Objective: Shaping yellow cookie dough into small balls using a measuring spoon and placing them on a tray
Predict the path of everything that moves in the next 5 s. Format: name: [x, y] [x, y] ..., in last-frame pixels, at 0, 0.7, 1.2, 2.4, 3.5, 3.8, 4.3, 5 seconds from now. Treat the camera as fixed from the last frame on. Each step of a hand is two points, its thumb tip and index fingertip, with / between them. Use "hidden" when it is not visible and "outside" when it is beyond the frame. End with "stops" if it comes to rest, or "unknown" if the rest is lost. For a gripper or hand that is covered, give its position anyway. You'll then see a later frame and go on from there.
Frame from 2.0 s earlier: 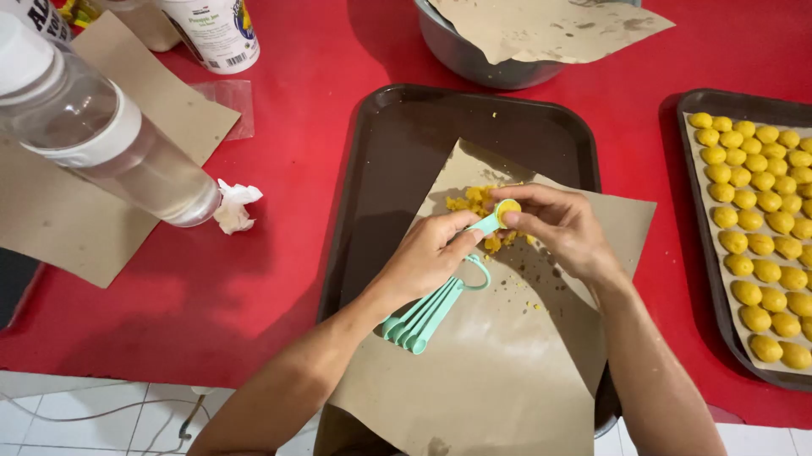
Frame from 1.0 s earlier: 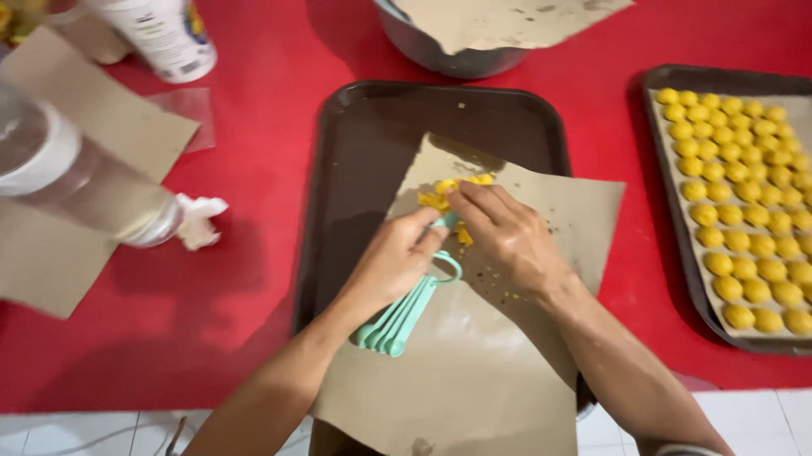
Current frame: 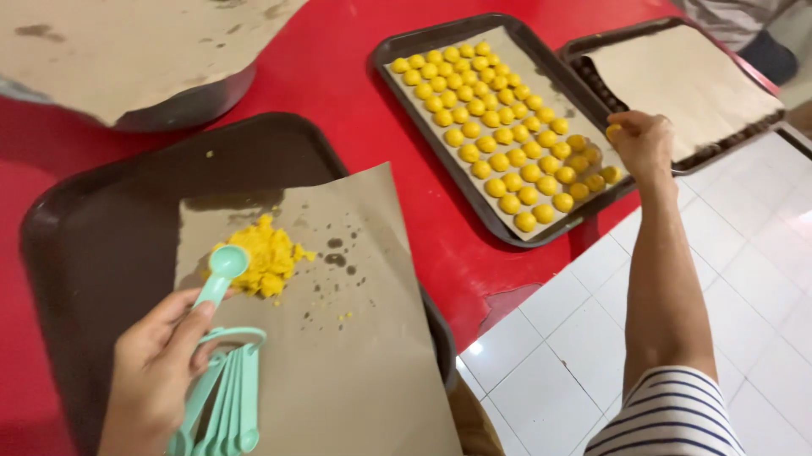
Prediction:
mint green measuring spoon set: [223, 361] [227, 348] [230, 355] [231, 350] [241, 366] [243, 369] [236, 370] [241, 363]
yellow dough ball: [614, 132] [623, 163] [635, 166] hidden hidden hidden hidden hidden
left hand: [208, 306]/[225, 292] [205, 299]/[224, 284] [212, 297]/[225, 283] [220, 287]/[233, 278] [235, 291]/[252, 285] [239, 291]/[257, 285] [228, 289]/[247, 285] [229, 287]/[247, 279]
right hand: [613, 131]/[607, 119] [629, 164]/[610, 158] [499, 133]/[473, 108] [302, 224]/[291, 218] [246, 264]/[224, 264] [251, 276]/[216, 257] [230, 282]/[196, 258] [252, 241]/[244, 232]

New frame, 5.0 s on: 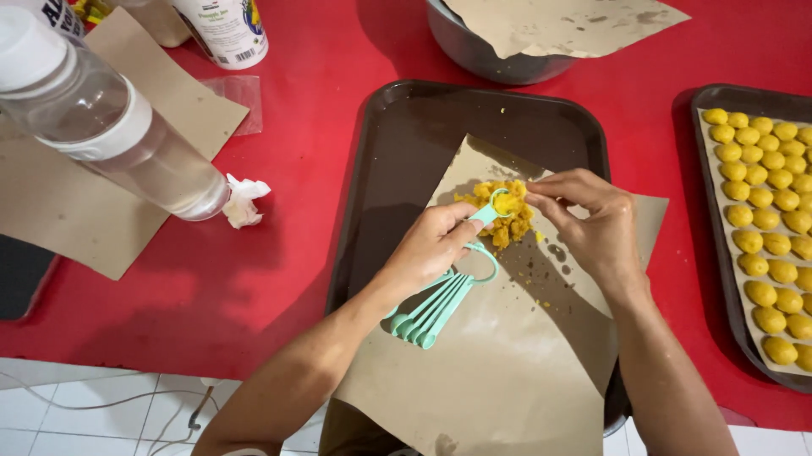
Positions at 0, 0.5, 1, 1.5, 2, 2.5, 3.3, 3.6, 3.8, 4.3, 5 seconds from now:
yellow dough ball: [505, 203] [505, 203] [514, 207] [521, 222] [522, 209] [518, 211] [516, 213] [515, 211] [515, 216] [679, 228] outside
left hand: [475, 222]/[488, 226] [484, 222]/[497, 224] [484, 232]/[488, 239] [492, 238]/[504, 240] [489, 225]/[504, 223] [492, 227]/[511, 225] [481, 236]/[495, 243] [484, 238]/[492, 247] [483, 239]/[484, 249] [473, 228]/[484, 235] [472, 231]/[485, 230]
right hand: [525, 200]/[527, 190] [521, 195]/[518, 186] [494, 220]/[492, 189] [516, 210]/[498, 204] [538, 208]/[497, 184] [525, 209]/[500, 191] [528, 200]/[509, 179] [506, 226]/[502, 196] [506, 227]/[498, 202] [518, 205]/[503, 192] outside

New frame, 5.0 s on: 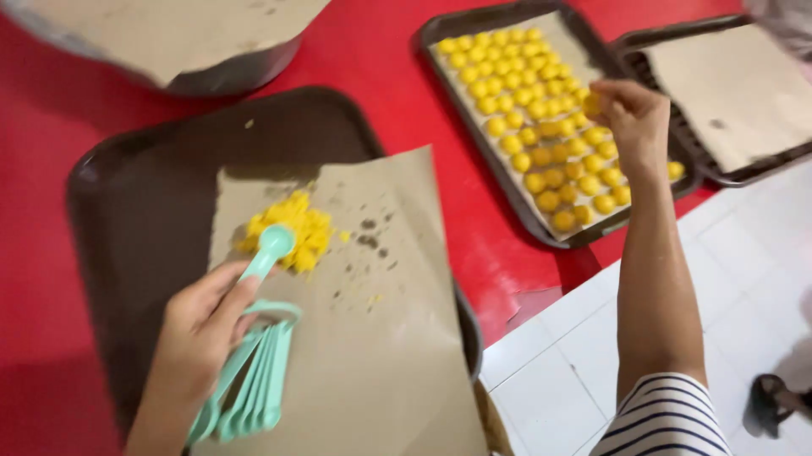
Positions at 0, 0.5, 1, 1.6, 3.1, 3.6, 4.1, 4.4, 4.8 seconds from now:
mint green measuring spoon set: [256, 339] [257, 323] [255, 330] [254, 333] [272, 347] [270, 353] [265, 356] [266, 351] [267, 347]
yellow dough ball: [593, 105] [664, 137] [657, 144] hidden hidden hidden hidden hidden hidden
left hand: [255, 281]/[275, 269] [246, 273]/[265, 258] [250, 276]/[269, 261] [252, 265]/[263, 253] [271, 275]/[288, 278] [274, 281]/[289, 281] [268, 282]/[281, 292] [267, 276]/[284, 279] [265, 270]/[284, 269]
right hand: [602, 100]/[592, 88] [657, 141]/[649, 130] [657, 158]/[641, 140] [356, 238]/[351, 200] [292, 252]/[277, 226] [300, 267]/[267, 235] [288, 261]/[265, 256] [287, 247]/[274, 236] [284, 246]/[271, 232]

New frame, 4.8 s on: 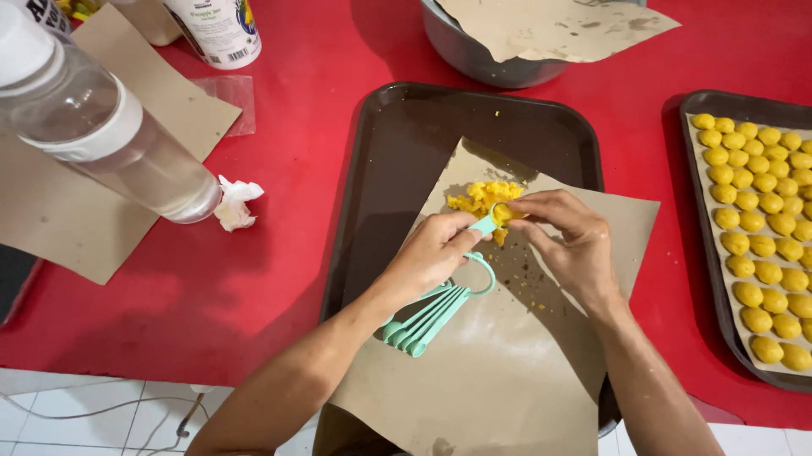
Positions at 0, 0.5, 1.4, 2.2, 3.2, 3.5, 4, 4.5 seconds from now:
mint green measuring spoon set: [440, 291] [442, 287] [446, 293] [442, 280] [454, 276] [454, 278] [444, 282] [444, 296]
yellow dough ball: [502, 214] [504, 213] [516, 223] [500, 215] [496, 220] [508, 225] [509, 228] [511, 231]
left hand: [476, 232]/[486, 239] [473, 229]/[483, 234] [487, 238]/[499, 246] [466, 239]/[472, 229] [465, 238]/[476, 235] [468, 241]/[478, 241] [467, 240]/[473, 231] [487, 246]/[497, 249]
right hand: [512, 222]/[512, 205] [530, 200]/[527, 191] [516, 228]/[500, 206] [514, 230]/[520, 225] [539, 201]/[539, 200] [523, 223]/[522, 208] [524, 222]/[513, 202] [512, 225]/[501, 212]

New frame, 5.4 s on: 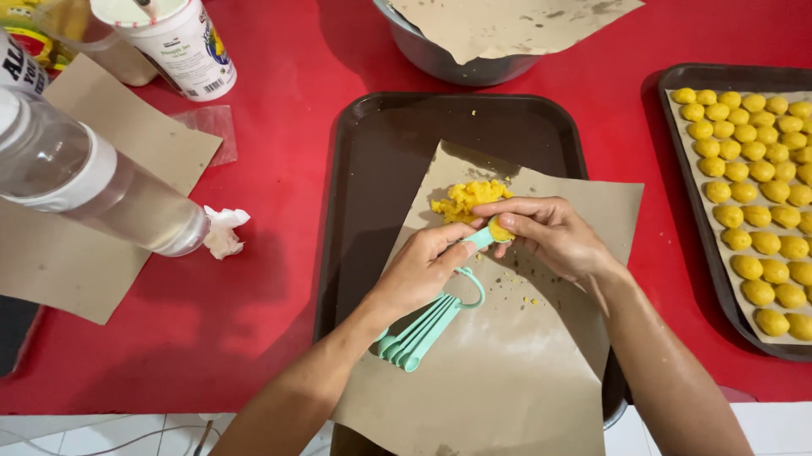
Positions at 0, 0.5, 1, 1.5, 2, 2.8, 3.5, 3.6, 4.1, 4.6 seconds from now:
left hand: [471, 245]/[487, 248] [472, 252]/[487, 250] [471, 243]/[486, 241] [477, 256]/[487, 260] [457, 246]/[470, 252] [465, 228]/[479, 229] [471, 247]/[482, 257] [468, 242]/[481, 250] [472, 251]/[479, 251] [478, 241]/[496, 243]
right hand: [504, 220]/[478, 211] [496, 229]/[475, 211] [502, 229]/[477, 210] [496, 222]/[481, 220] [494, 220]/[492, 206] [491, 235]/[483, 200] [499, 220]/[477, 215] [504, 209]/[475, 204] [484, 217]/[469, 200] [514, 221]/[482, 209]

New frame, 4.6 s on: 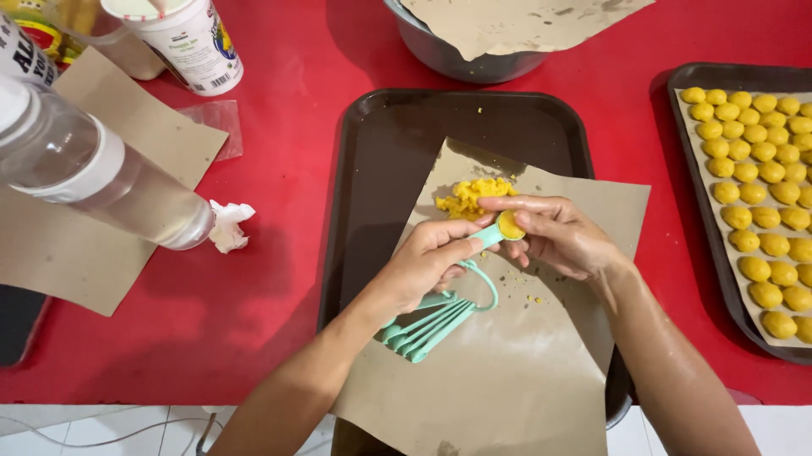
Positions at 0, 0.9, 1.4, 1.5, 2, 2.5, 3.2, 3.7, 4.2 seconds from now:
mint green measuring spoon set: [444, 301] [441, 303] [441, 298] [441, 299] [451, 298] [460, 293] [460, 286] [400, 272] [349, 277]
yellow dough ball: [511, 224] [506, 230] [499, 221] [499, 218] [522, 213] [515, 216] [540, 198] [612, 195] [728, 187]
left hand: [482, 238]/[500, 241] [476, 252]/[492, 255] [472, 245]/[484, 242] [473, 239]/[485, 236] [489, 237]/[496, 226] [487, 237]/[491, 230] [487, 225]/[495, 222] [396, 223]/[401, 208] [328, 232]/[348, 226]
right hand: [519, 219]/[486, 206] [497, 224]/[492, 210] [491, 228]/[488, 195] [497, 224]/[490, 194] [514, 227]/[504, 203] [503, 222]/[501, 197] [539, 198]/[532, 178] [611, 198]/[596, 175] [749, 185]/[716, 161]

